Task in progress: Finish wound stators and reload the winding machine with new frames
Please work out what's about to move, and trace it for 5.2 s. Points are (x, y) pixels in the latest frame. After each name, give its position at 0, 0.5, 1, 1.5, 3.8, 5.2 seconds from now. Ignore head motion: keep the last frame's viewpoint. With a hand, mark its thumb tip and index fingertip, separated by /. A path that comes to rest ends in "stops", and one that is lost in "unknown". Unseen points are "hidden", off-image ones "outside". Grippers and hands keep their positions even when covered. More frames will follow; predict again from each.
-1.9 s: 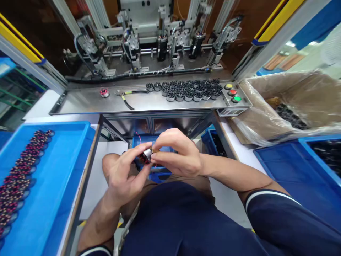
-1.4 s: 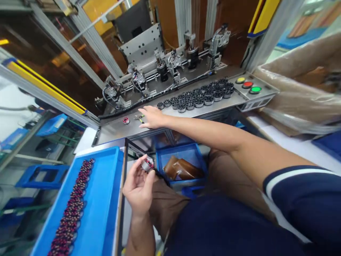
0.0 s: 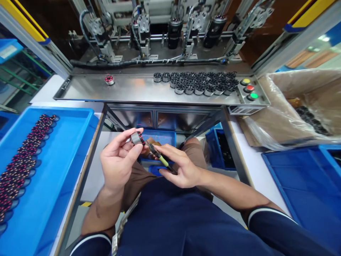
stator wound with red wire: (137, 139) (136, 141) (136, 144) (137, 147) (133, 148) (123, 154)
wire cutters with green and black handles: (161, 159) (161, 157) (159, 159) (158, 158) (165, 152) (165, 154)
left hand: (143, 143)/(136, 129) (140, 146)/(135, 132) (138, 147)/(134, 137) (139, 151)/(137, 142) (136, 157)/(118, 138) (113, 157)/(121, 134)
right hand: (159, 169)/(152, 146) (163, 164)/(154, 145) (162, 166)/(150, 148) (161, 164)/(149, 143) (168, 167)/(154, 142) (167, 168)/(158, 149)

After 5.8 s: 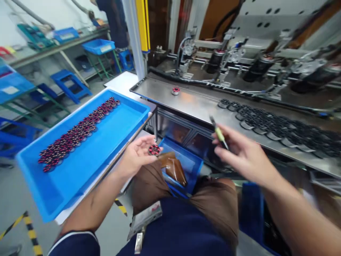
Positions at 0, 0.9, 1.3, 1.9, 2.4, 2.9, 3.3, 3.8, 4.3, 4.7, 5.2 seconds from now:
stator wound with red wire: (154, 150) (102, 125) hidden hidden hidden hidden hidden hidden hidden hidden hidden
stator wound with red wire: (176, 91) (176, 91) (176, 91) (175, 86) (177, 93) (208, 166) (217, 171) (206, 161) (206, 169) (204, 166) (206, 168)
wire cutters with green and black handles: (220, 135) (193, 101) (193, 99) (197, 96) (199, 96) (203, 101) stops
left hand: (157, 154)/(153, 136) (115, 128)/(111, 124) (117, 121)/(112, 116) (180, 85)/(178, 82) (185, 101)/(179, 79) (209, 176)/(216, 149) (223, 184)/(235, 159) (211, 174)/(215, 144) (215, 184)/(212, 149) (208, 178)/(211, 148) (213, 180)/(218, 159)
right hand: (212, 144)/(211, 123) (193, 104)/(195, 100) (193, 102)/(196, 99) (196, 101)/(199, 100) (196, 98)/(199, 92) (252, 185)/(234, 186) (223, 209)/(208, 186) (230, 199)/(214, 188) (226, 187)/(222, 193) (243, 191)/(240, 176) (240, 176)/(234, 179)

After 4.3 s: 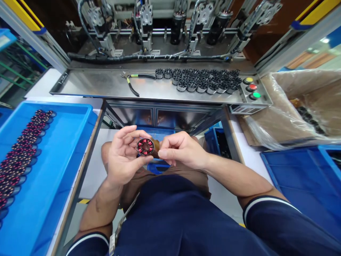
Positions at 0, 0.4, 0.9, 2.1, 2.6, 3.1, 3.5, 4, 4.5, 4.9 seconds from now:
stator wound with red wire: (145, 147) (144, 145) (146, 146) (148, 151) (140, 147) (143, 151) (142, 152) (143, 153) (148, 157) (149, 155)
left hand: (155, 156)/(137, 126) (151, 153)/(133, 127) (152, 154)/(148, 134) (156, 152)/(148, 138) (151, 149)/(141, 134) (151, 151)/(144, 136) (153, 156)/(148, 140) (151, 154)/(142, 137) (154, 167)/(150, 144) (154, 165)/(155, 143)
right hand: (155, 157)/(164, 160) (172, 152)/(174, 138) (161, 142)/(166, 144) (156, 141)/(160, 146) (155, 152)/(157, 146) (160, 146)/(160, 150) (156, 155)/(154, 150) (155, 161)/(158, 164) (156, 178)/(148, 160) (160, 167)/(159, 164)

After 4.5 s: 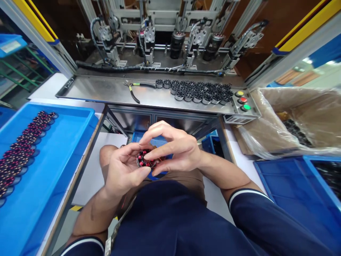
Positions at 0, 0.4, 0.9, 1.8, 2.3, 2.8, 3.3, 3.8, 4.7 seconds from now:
stator wound with red wire: (145, 159) (147, 157) (145, 154) (146, 145) (147, 149) (148, 154) (149, 155) (148, 157) (153, 156)
left hand: (151, 168)/(149, 146) (151, 165)/(153, 146) (156, 163)/(141, 145) (131, 159)/(133, 148) (147, 161)/(146, 146) (156, 163)/(143, 145) (153, 161)/(145, 146) (148, 161)/(145, 149) (150, 159)/(152, 148)
right hand: (153, 176)/(146, 161) (157, 167)/(155, 165) (157, 152)/(156, 157) (156, 140)/(156, 148) (157, 149)/(156, 154) (154, 145)/(157, 153) (154, 144)/(157, 153) (152, 145)/(155, 154) (165, 169)/(168, 135)

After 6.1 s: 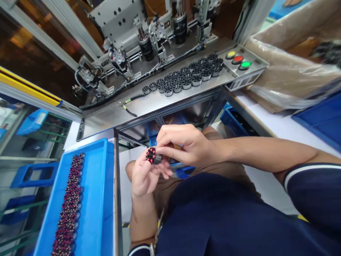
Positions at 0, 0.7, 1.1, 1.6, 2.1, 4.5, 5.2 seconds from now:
stator wound with red wire: (153, 156) (155, 156) (154, 161) (155, 154) (146, 148) hidden (144, 162)
left hand: (148, 157)/(158, 155) (152, 156)/(158, 149) (139, 149)/(162, 153) (161, 166)/(145, 147) (153, 157)/(142, 146) unknown
right hand: (157, 151)/(159, 156) (160, 149)/(164, 154) (160, 152)/(163, 157) (158, 144)/(165, 151) (154, 150)/(163, 158) (162, 181)/(160, 157) (151, 145)/(154, 143)

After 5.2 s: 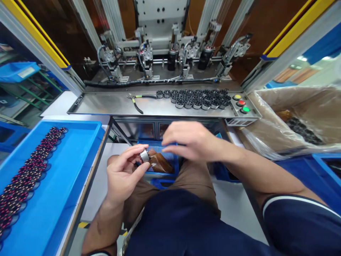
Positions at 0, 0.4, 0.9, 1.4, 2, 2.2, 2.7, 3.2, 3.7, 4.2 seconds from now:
stator wound with red wire: (144, 157) (124, 158) (112, 162) (139, 151) (144, 152) (144, 153) (142, 155) (143, 156) stops
wire cutters with green and black handles: (136, 99) (135, 100) (144, 94) (166, 169) (166, 168) (168, 167) (164, 170) (164, 169) (161, 168) (169, 160)
left hand: (149, 163)/(143, 148) (130, 165)/(121, 151) (120, 166)/(109, 153) (144, 156)/(138, 141) (148, 157)/(142, 143) (144, 156)/(141, 144) (142, 157)/(141, 151) (143, 159)/(143, 153) (144, 161)/(143, 155) (149, 164)/(139, 149)
right hand: (160, 143)/(162, 143) (133, 110)/(136, 96) (142, 90)/(143, 97) (163, 185)/(157, 159) (165, 177)/(158, 158) (165, 180)/(159, 159) (163, 177)/(154, 157) (165, 175)/(156, 156) (164, 175)/(154, 155) (170, 173)/(160, 149)

